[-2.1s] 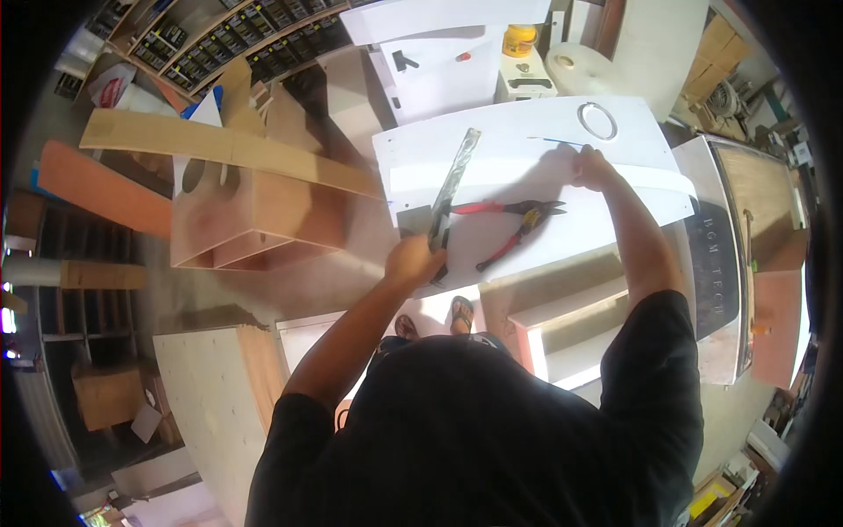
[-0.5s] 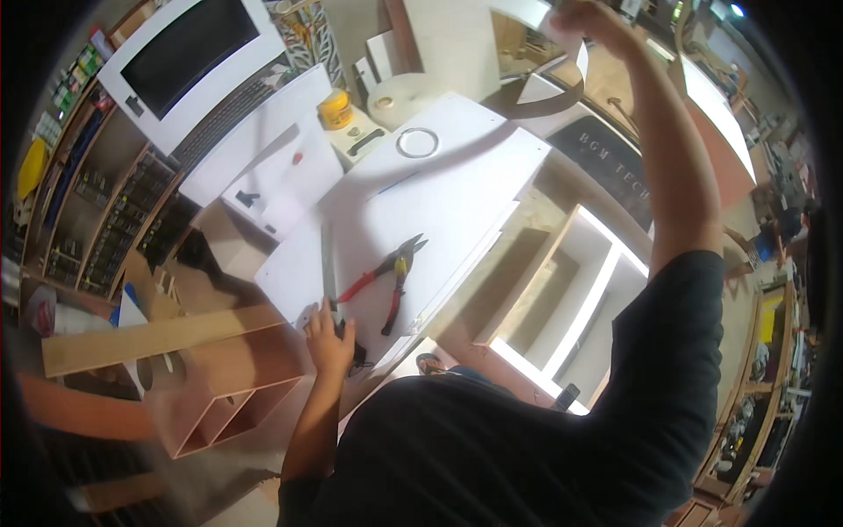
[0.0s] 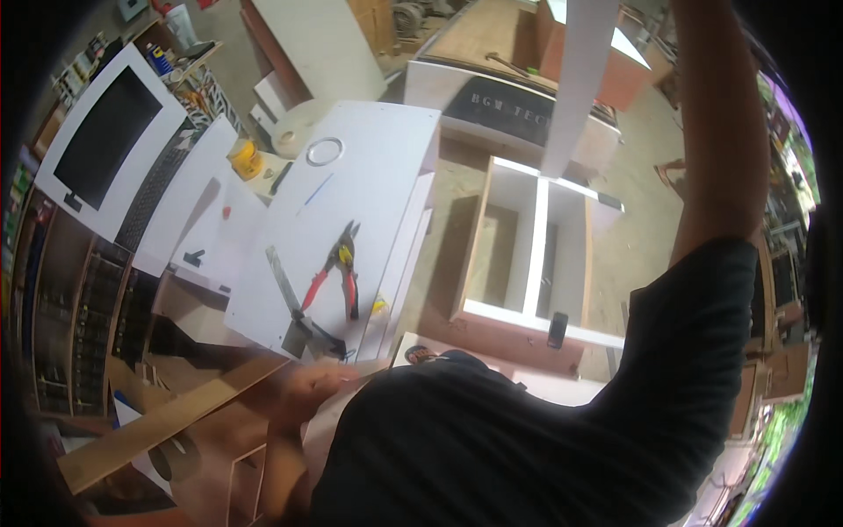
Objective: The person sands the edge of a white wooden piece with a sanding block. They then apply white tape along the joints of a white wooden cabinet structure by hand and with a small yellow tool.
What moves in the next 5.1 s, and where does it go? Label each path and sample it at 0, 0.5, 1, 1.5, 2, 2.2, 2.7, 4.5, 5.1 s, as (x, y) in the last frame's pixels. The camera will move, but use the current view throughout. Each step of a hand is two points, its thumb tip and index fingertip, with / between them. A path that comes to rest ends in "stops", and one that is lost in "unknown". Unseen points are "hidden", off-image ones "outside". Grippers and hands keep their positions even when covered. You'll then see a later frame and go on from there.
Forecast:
long white laminate strip: (502, 94) (620, 285) (621, 322) (614, 336) (592, 369) (586, 381) (614, 368) (762, 299) (721, 234)
left hand: (349, 382)/(359, 370) (405, 329)/(411, 306) (519, 325)/(505, 308) (599, 299)/(592, 279) (635, 295)/(636, 275) (648, 286)/(653, 278) (743, 272)/(755, 279) (767, 266)/(766, 257) (722, 211)/(718, 205)

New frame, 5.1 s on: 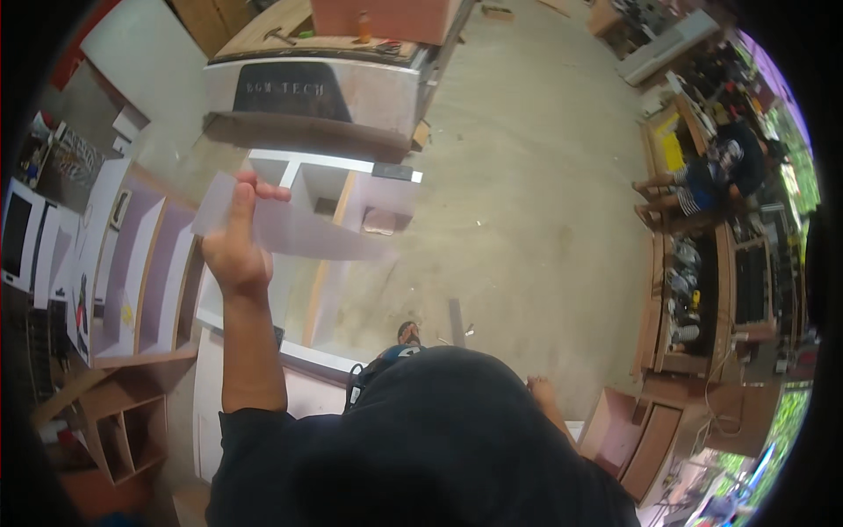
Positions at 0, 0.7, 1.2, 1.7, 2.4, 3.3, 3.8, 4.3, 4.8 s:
long white laminate strip: (316, 237) (347, 145) (344, 145) (351, 136) (527, 138) (560, 131) (564, 154) (570, 152) (557, 158)
dark gray sanding block: (393, 171) (393, 171) (389, 174) (402, 119) (585, 70) (606, 74) (591, 68) (587, 69) (592, 91)
left hand: (247, 191)/(251, 175) (294, 151)/(274, 139) (298, 118)/(275, 123) (319, 139)/(298, 155) (531, 88)/(524, 88) (572, 82)/(558, 82) (583, 101)/(581, 100) (584, 106)/(581, 111) (567, 99)/(557, 100)
right hand: (529, 378)/(530, 380) (424, 200)/(424, 194) (399, 185)/(392, 169) (405, 111)/(395, 126) (598, 101)/(566, 67) (609, 104)/(596, 65) (593, 102)/(578, 60) (593, 102)/(572, 59) (599, 120)/(579, 86)

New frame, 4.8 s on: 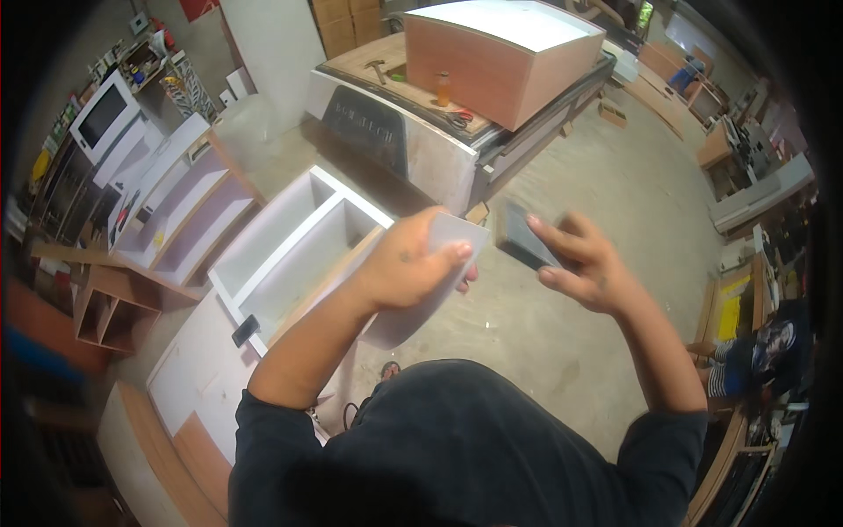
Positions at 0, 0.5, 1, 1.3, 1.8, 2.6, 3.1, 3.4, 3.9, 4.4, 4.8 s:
long white laminate strip: (411, 314) (395, 292) (416, 308) (420, 323) (423, 321) (422, 294) (396, 276) (409, 260) (432, 262) (482, 218) (506, 215)
dark gray sanding block: (529, 240) (564, 260) (530, 218) (495, 207) (481, 207) (508, 214) (560, 272) (542, 374) (545, 362) (533, 263) (567, 250)
left hand: (469, 244)/(467, 241) (439, 214)/(434, 214) (478, 229)/(473, 227) (496, 256)/(504, 247) (495, 250)/(501, 246) (483, 229)/(493, 230) (450, 198)/(441, 198) (454, 195)/(440, 200) (467, 200)/(459, 193) (496, 246)/(492, 174) (527, 235)/(512, 196)
right hand: (543, 280)/(532, 227) (571, 288)/(572, 249) (547, 272)/(544, 200) (512, 257)/(499, 186) (510, 260)/(495, 190) (513, 248)/(499, 187) (566, 287)/(570, 268) (540, 371)/(545, 367) (547, 352)/(547, 354) (556, 248)/(526, 258) (595, 241)/(555, 243)

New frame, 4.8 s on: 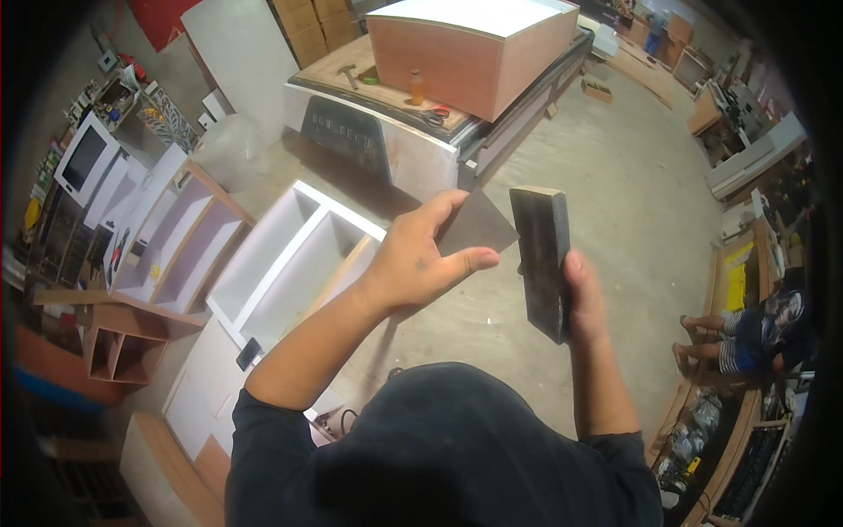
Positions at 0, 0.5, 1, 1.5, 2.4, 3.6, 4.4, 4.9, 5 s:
long white laminate strip: (468, 235) (511, 272) (520, 304) (505, 265) (388, 248) (428, 303) (409, 310) (302, 288) (279, 293)
dark gray sanding block: (543, 263) (554, 275) (544, 261) (533, 266) (538, 307) (462, 179) (412, 199) (562, 357) (562, 353)
left hand: (492, 257)/(475, 211) (522, 280)/(508, 258) (523, 285)/(505, 282) (497, 255)/(489, 243) (381, 213)/(400, 155) (440, 240)/(468, 228) (453, 256)/(462, 262) (254, 240)/(274, 196) (215, 253)/(235, 201)
right hand: (572, 252)/(530, 254) (571, 268)/(545, 240) (556, 251)/(543, 219) (540, 257)/(532, 224) (542, 301)/(538, 276) (498, 225)/(459, 154) (463, 245)/(413, 174) (557, 361)/(562, 356) (543, 399)/(548, 405)

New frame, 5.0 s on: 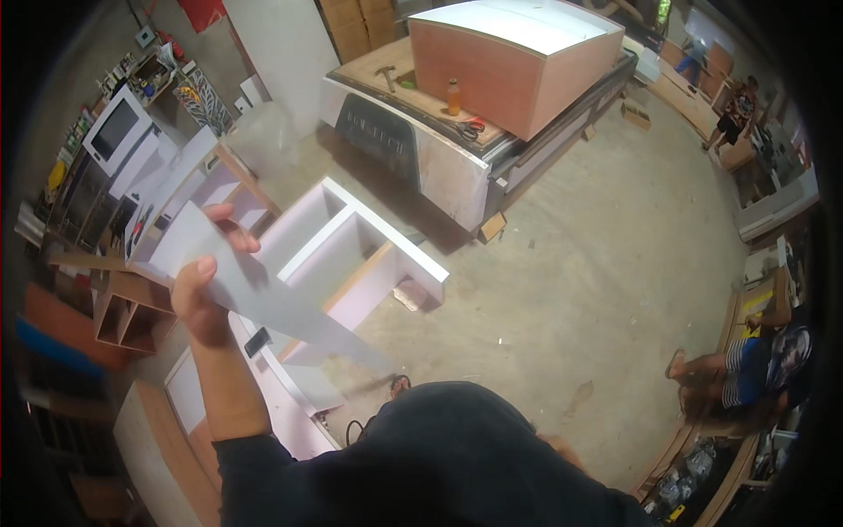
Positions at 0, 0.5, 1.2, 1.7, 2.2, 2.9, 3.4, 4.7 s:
long white laminate strip: (283, 310) (405, 312) (306, 209) (315, 200) (306, 172) (259, 285) (344, 297) (329, 307)
dark gray sanding block: (566, 389) (569, 370) (513, 176) (478, 142) (488, 124) (488, 124) hidden hidden
left hand: (223, 267)/(250, 211) (417, 317)/(449, 267) (243, 202)/(251, 185) (256, 181)/(231, 189) (207, 124)/(195, 141) (127, 393)/(128, 371) (304, 355)/(305, 357) (294, 359)/(298, 360)
right hand: (540, 430)/(544, 436) (568, 357)/(568, 370) (504, 173)/(519, 176) (477, 131)/(485, 125) (459, 150)/(456, 150) (348, 208)/(350, 213) (395, 212)/(396, 212) (382, 218)/(386, 220)

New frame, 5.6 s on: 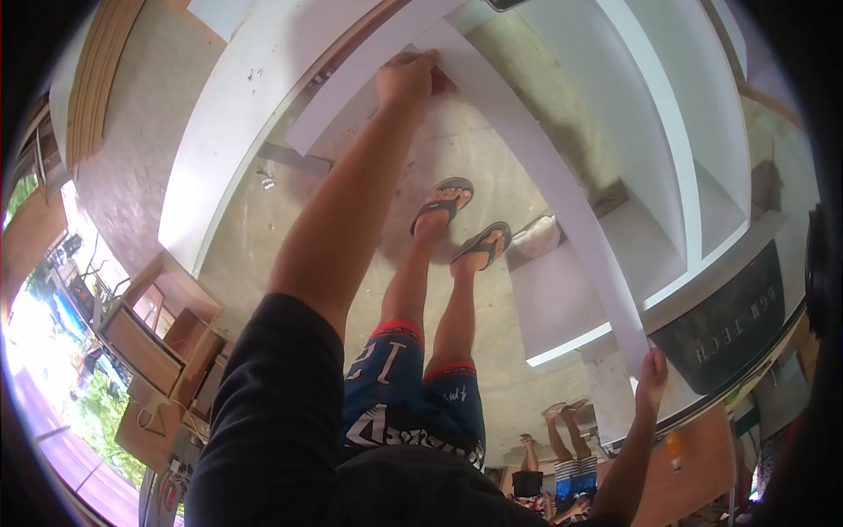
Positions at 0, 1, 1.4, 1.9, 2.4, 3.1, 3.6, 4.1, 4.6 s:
long white laminate strip: (560, 184) (560, 185) (557, 181) (556, 179) (556, 182) (503, 121) (469, 92) (585, 242) (588, 265)
left hand: (434, 53)/(433, 63) (427, 40)/(426, 57) (425, 32)/(424, 45) (424, 35)/(421, 50) (423, 34)/(421, 53) (430, 33)/(434, 58) (443, 77)/(431, 46) (423, 72)/(413, 42) (403, 46)/(390, 17)
right hand: (650, 356)/(645, 355) (651, 351)/(645, 352) (645, 352)/(640, 353) (643, 343)/(639, 342) (635, 258)/(632, 251) (450, 28)/(458, 37) (442, 28)/(452, 37) (522, 143)/(517, 156) (584, 336)/(604, 321)

